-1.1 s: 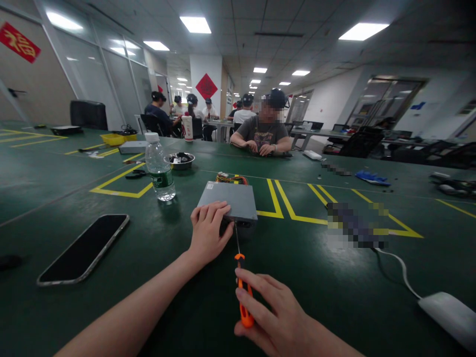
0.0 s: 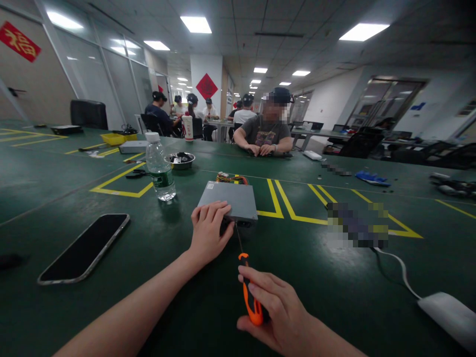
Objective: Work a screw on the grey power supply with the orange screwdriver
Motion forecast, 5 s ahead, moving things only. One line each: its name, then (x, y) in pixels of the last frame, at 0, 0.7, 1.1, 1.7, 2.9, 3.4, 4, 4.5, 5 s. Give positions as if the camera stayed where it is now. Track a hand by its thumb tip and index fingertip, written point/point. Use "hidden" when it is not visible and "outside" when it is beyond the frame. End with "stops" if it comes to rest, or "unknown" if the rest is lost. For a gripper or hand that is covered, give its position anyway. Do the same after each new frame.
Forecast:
orange and black screwdriver: (245, 270) (246, 269) (250, 268) (270, 274) (261, 272) (261, 273) (256, 273) stops
right hand: (247, 323)/(246, 289) (250, 315)/(242, 285) (254, 323)/(252, 284) (276, 317)/(270, 288) (261, 332)/(256, 297) (265, 335)/(256, 292) (265, 329)/(252, 300) (259, 333)/(251, 302) (256, 326)/(251, 302)

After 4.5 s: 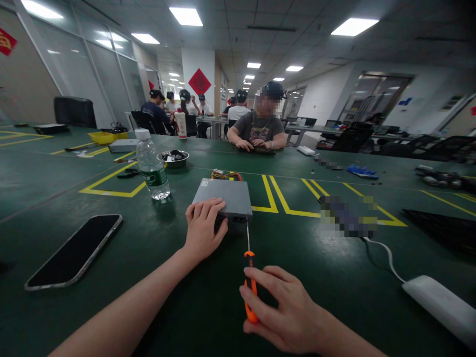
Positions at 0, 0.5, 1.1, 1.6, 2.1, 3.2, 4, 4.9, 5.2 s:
orange and black screwdriver: (250, 267) (251, 267) (253, 266) (255, 266) (255, 265) (261, 261) (263, 261) (248, 260) (247, 258)
right hand: (254, 324)/(246, 294) (251, 317)/(245, 294) (254, 318)/(249, 295) (257, 314)/(255, 297) (256, 318)/(256, 294) (257, 281)/(256, 284) (263, 275)/(257, 277) (251, 276)/(243, 281) (249, 272)/(242, 278)

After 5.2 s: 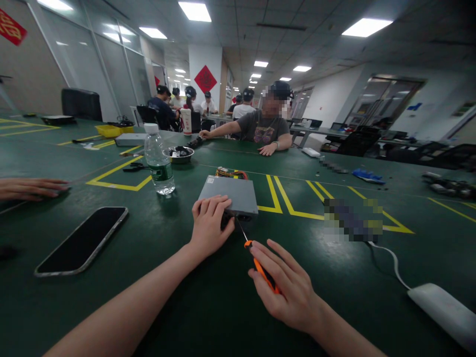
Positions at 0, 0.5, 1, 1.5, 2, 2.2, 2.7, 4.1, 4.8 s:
orange and black screwdriver: (254, 256) (245, 260) (246, 257) (245, 260) (246, 260) (245, 259) (252, 260) stops
right hand: (257, 270)/(250, 275) (244, 284)/(234, 281) (245, 296)/(234, 282) (243, 307)/(235, 281) (246, 302)/(240, 291) (257, 309)/(240, 286) (261, 310)/(247, 284) (254, 302)/(250, 278) (253, 294)/(252, 279)

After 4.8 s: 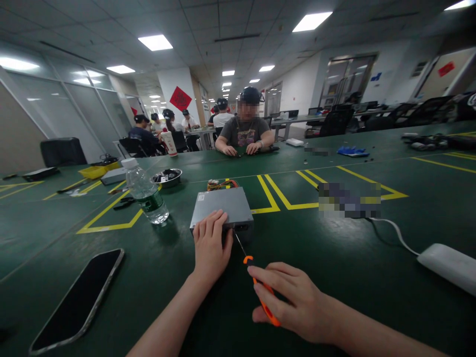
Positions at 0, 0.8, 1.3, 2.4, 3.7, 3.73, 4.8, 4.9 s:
orange and black screwdriver: (253, 273) (255, 269) (279, 266) (262, 274) (264, 275) stops
right hand: (261, 311)/(256, 295) (266, 308)/(256, 289) (287, 298)/(280, 283) (271, 338)/(264, 306) (278, 337)/(264, 305) (277, 336)/(266, 304) (274, 336)/(268, 300) (277, 339)/(270, 296)

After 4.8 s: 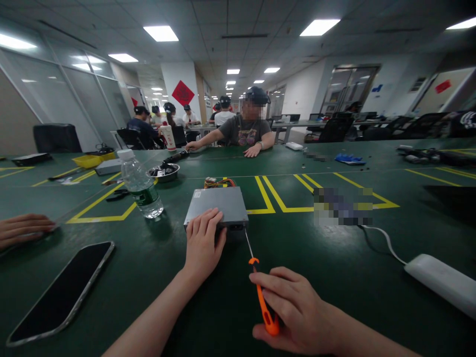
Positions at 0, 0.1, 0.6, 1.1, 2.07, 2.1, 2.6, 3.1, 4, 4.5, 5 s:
right hand: (262, 337)/(258, 301) (264, 341)/(260, 298) (267, 338)/(260, 299) (267, 340)/(256, 303) (262, 340)/(250, 309) (262, 338)/(252, 308) (265, 339)/(254, 305) (261, 339)/(254, 307) (261, 332)/(256, 300) stops

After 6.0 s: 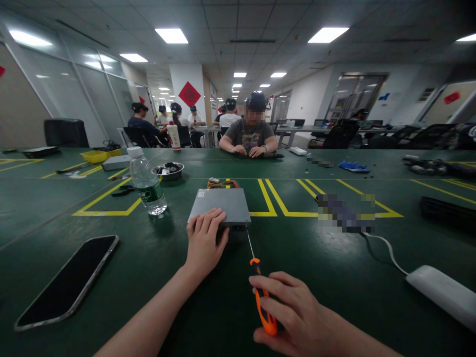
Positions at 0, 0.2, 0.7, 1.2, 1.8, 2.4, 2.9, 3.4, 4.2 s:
orange and black screwdriver: (257, 276) (256, 274) (257, 276) (255, 277) (251, 283) (257, 280) (256, 276) (255, 277) (246, 278)
right hand: (265, 334)/(258, 307) (266, 330)/(250, 310) (265, 333)/(252, 307) (263, 336)/(253, 306) (247, 340)/(242, 308) (262, 340)/(251, 308) (263, 340)/(251, 303) (256, 338)/(253, 302) (258, 337)/(245, 307)

